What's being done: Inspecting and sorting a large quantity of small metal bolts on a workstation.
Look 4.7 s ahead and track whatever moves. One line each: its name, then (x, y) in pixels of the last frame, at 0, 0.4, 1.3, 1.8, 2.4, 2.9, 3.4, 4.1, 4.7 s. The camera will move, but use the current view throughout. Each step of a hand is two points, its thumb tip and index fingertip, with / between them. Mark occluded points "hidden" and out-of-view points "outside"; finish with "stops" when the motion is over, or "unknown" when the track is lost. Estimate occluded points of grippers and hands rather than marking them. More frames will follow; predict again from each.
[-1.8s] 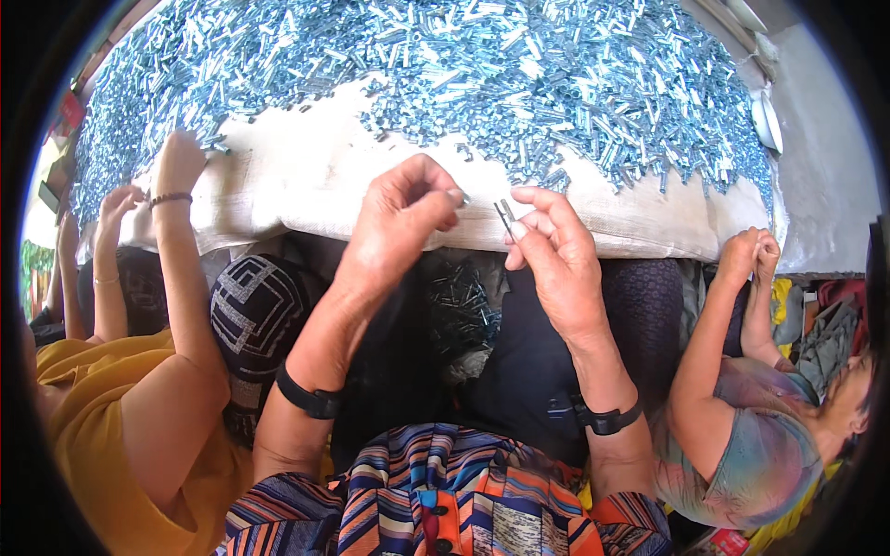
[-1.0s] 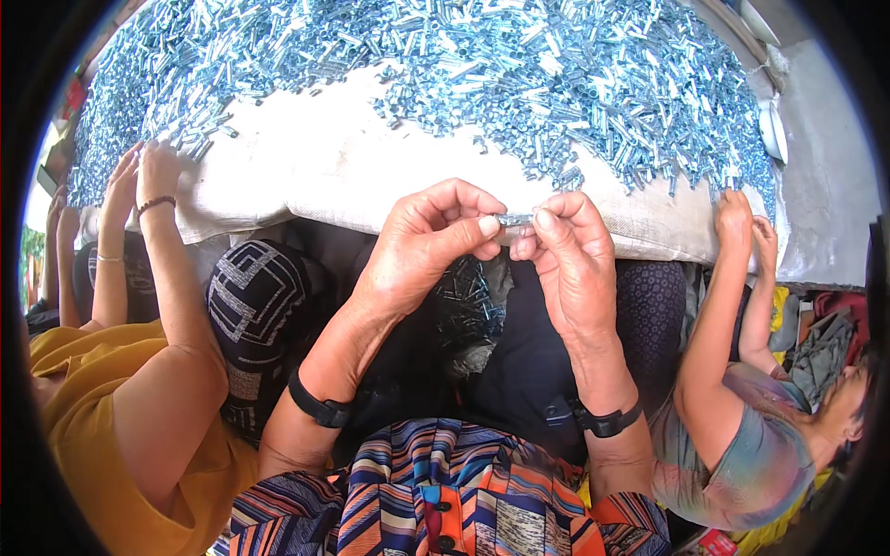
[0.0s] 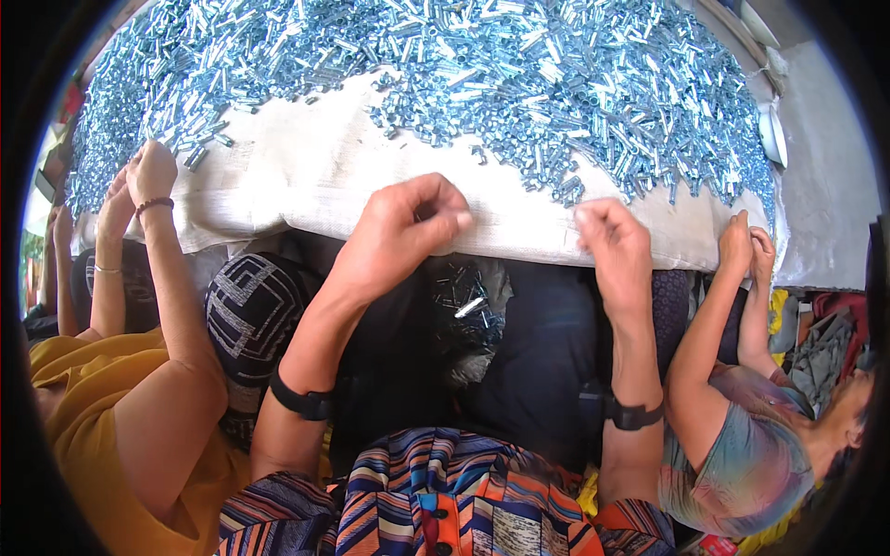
metal bolt sleeve: hidden hidden (521, 230) (506, 239) (504, 284) hidden hidden hidden hidden
metal bolt sleeve: hidden hidden hidden hidden hidden hidden (595, 165) (527, 238) (509, 291)
left hand: (464, 224)/(458, 220) (481, 159)/(456, 160) (491, 223)/(498, 217) (478, 227)/(483, 229) (494, 285)/(488, 275) (469, 161)/(464, 147) (468, 148)/(461, 141) (507, 224)/(508, 225) (499, 304)/(491, 284)
right hand: (580, 216)/(576, 216) (567, 189)/(578, 177) (552, 224)/(548, 226) (534, 238)/(540, 234) (531, 270)/(526, 276) (590, 160)/(592, 148) (591, 169)/(590, 159) (548, 244)/(545, 235) (532, 285)/(521, 290)

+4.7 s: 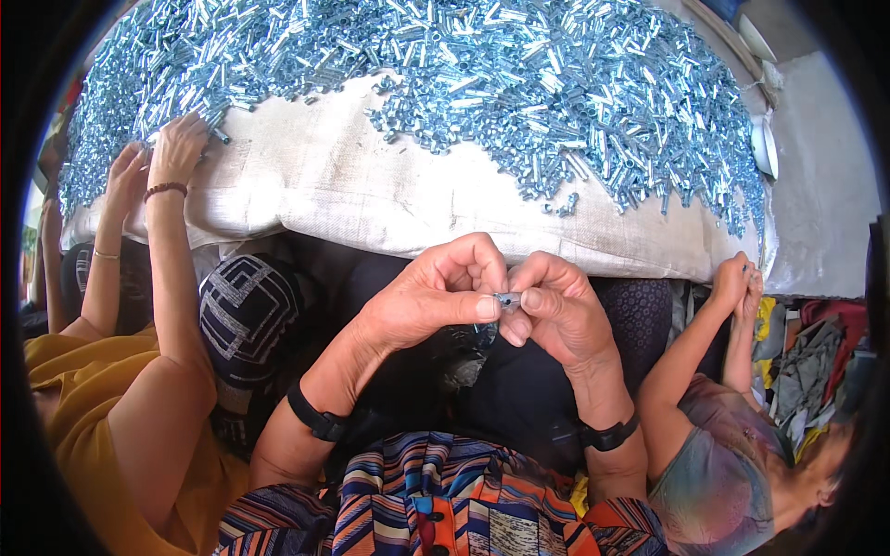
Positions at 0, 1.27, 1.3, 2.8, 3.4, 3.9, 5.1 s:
metal bolt sleeve: hidden (547, 175) (546, 175) (514, 245) (504, 288) hidden hidden
metal bolt sleeve: hidden hidden hidden hidden hidden (528, 171) (521, 233)
left hand: (500, 312)/(491, 291) (462, 162)/(455, 153) (457, 161)/(452, 154) (493, 237)/(490, 238) (495, 285)/(491, 283) (501, 195)/(488, 181) (495, 223)/(499, 228)
right hand: (532, 293)/(521, 298) (534, 185)/(555, 170) (534, 185)/(555, 170) (541, 244)/(540, 245) (530, 263)/(525, 273) (541, 176)/(538, 162) (549, 231)/(544, 231)

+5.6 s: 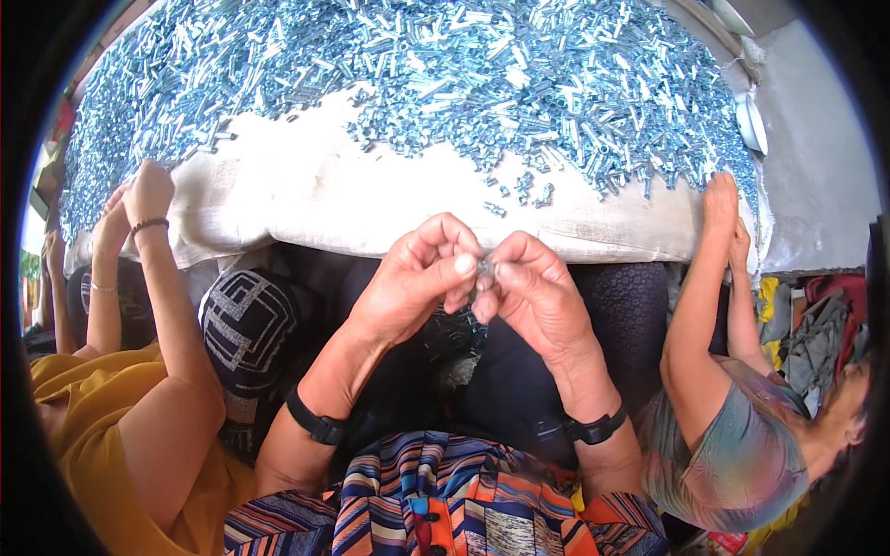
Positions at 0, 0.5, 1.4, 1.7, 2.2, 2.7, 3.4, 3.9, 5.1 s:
metal bolt sleeve: hidden (568, 143) (538, 180) (508, 223) (494, 263) (499, 254) (490, 263) (497, 310) hidden
small metal nut: hidden hidden (460, 186) (464, 219) (472, 242) (485, 254) (471, 261) (486, 317) hidden
left hand: (470, 254)/(473, 257) (483, 272)/(467, 263) (456, 193)/(458, 184) (458, 220)/(466, 218) (457, 242)/(467, 232) (479, 258)/(485, 247) (464, 270)/(468, 264) (489, 325)/(492, 307) (505, 214)/(493, 198)
right hand: (507, 265)/(501, 268) (567, 150)/(571, 138) (560, 188)/(558, 180) (534, 220)/(529, 218) (499, 260)/(495, 247) (535, 244)/(527, 252) (514, 262)/(521, 267) (517, 298)/(517, 302) (564, 156)/(563, 151)

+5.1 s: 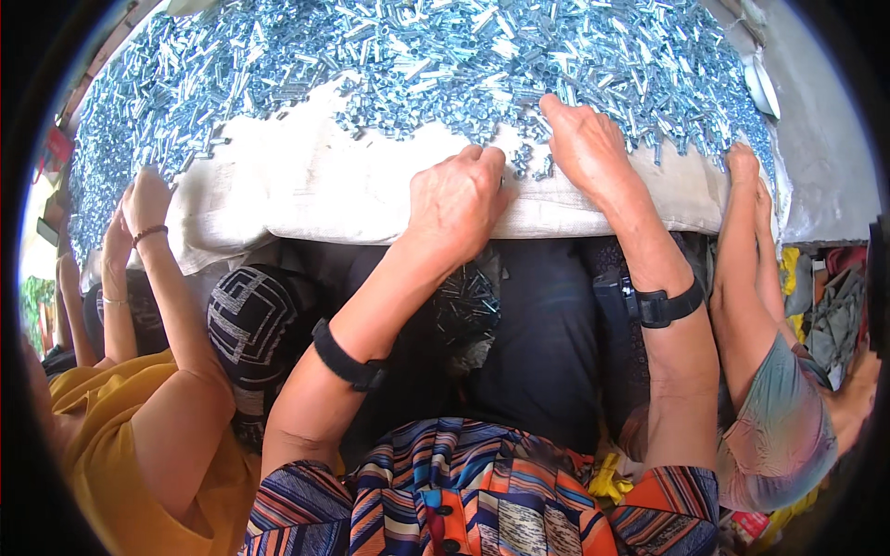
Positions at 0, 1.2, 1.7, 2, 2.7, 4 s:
metal bolt sleeve: hidden (449, 220) (467, 274) hidden hidden hidden
metal bolt sleeve: hidden hidden hidden hidden (457, 125) (474, 282)
left hand: (504, 190)/(490, 175) (419, 225)/(426, 218) (428, 231)/(434, 216) (362, 144)/(352, 140) (369, 140)/(364, 138) (417, 210)/(419, 197)
right hand: (563, 125)/(561, 120) (478, 215)/(485, 210) (489, 265)/(493, 260) (485, 182)/(492, 176) (457, 129)/(459, 122) (498, 261)/(490, 259)

